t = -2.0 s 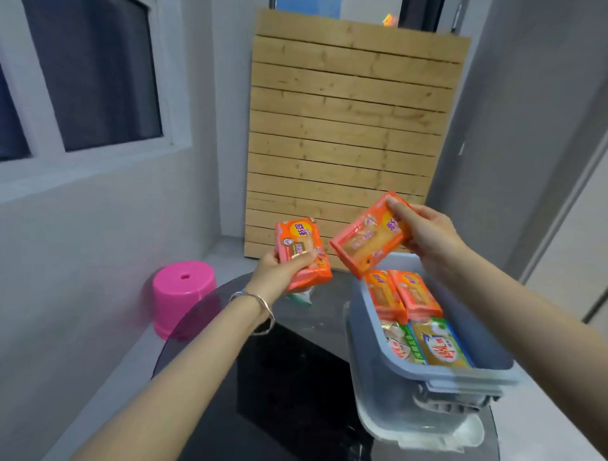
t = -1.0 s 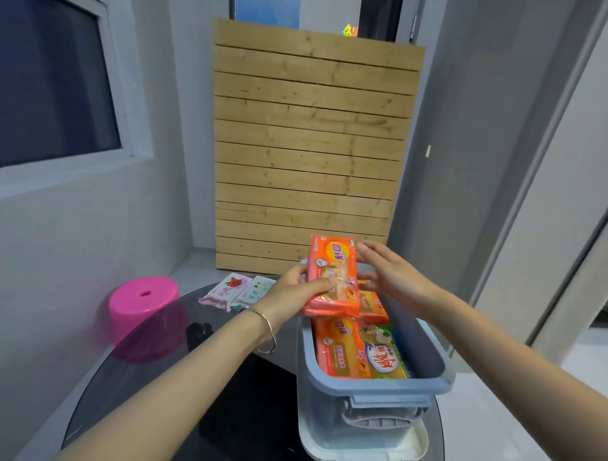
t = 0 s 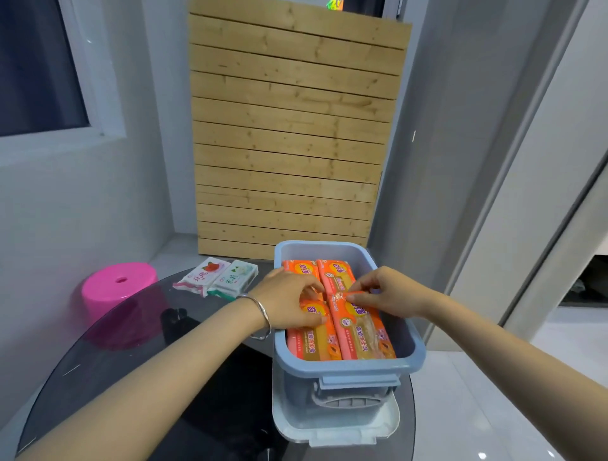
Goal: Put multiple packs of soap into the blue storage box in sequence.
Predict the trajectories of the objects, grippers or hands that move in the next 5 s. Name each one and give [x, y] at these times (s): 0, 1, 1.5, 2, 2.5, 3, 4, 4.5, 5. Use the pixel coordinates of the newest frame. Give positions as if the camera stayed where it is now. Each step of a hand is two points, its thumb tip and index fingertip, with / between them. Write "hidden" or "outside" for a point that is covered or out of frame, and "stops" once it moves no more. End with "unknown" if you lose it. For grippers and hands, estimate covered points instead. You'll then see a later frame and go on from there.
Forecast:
white soap pack with red rose: [201, 275] [197, 272] [207, 279] [176, 310] [203, 237] [257, 245] [330, 277] [192, 284] [192, 284]
white and green soap pack: [233, 278] [220, 281] [231, 274] [211, 309] [264, 243] [315, 256] [320, 252] stops
blue storage box: [342, 337] [342, 337] [342, 337] [342, 337] [342, 337] [342, 337] [342, 337] [343, 325] [297, 302]
left hand: [328, 315]/[327, 289] [191, 275]/[192, 267] [206, 284]/[194, 282] [182, 311]/[181, 313] [214, 228]/[219, 234] [267, 241]/[267, 238] [322, 295]/[324, 256] [304, 261]/[317, 267] [263, 226]/[282, 234]
right hand: [344, 295]/[340, 297] [207, 261]/[229, 270] [217, 275]/[234, 273] [190, 309]/[204, 314] [261, 240]/[256, 241] [306, 263]/[296, 268] [347, 267]/[353, 248] [372, 282]/[351, 280] [338, 264]/[333, 242]

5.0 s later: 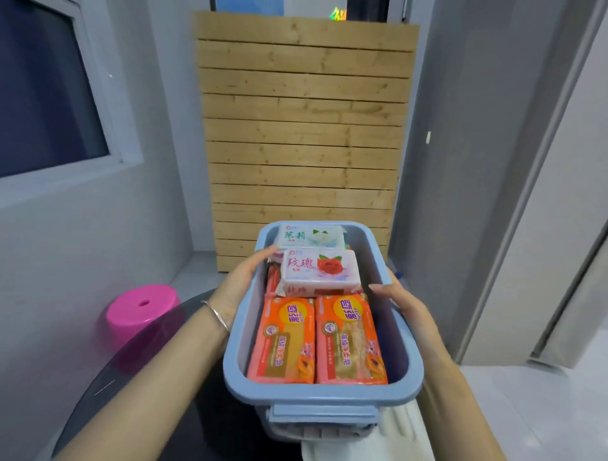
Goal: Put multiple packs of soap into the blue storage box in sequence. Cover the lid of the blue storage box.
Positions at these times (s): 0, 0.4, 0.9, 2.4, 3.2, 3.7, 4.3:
blue storage box: [321, 328] [219, 366] [218, 403] [218, 403] [218, 403] [262, 384] [270, 368]
white box lid with grey handle: [375, 442] [375, 442] [375, 442] [277, 262] [244, 317] [287, 298] [289, 294]
left hand: [279, 247]/[300, 255] [181, 291]/[198, 300] [218, 309]/[198, 253] [214, 261]/[219, 261] [168, 320]/[184, 321] [253, 323]/[235, 339] [193, 291]/[208, 299]
right hand: [364, 286]/[356, 261] [240, 340]/[239, 311] [291, 336]/[274, 330] [330, 286]/[317, 268] [275, 366]/[276, 362] [351, 332]/[352, 337] [362, 313]/[370, 303]

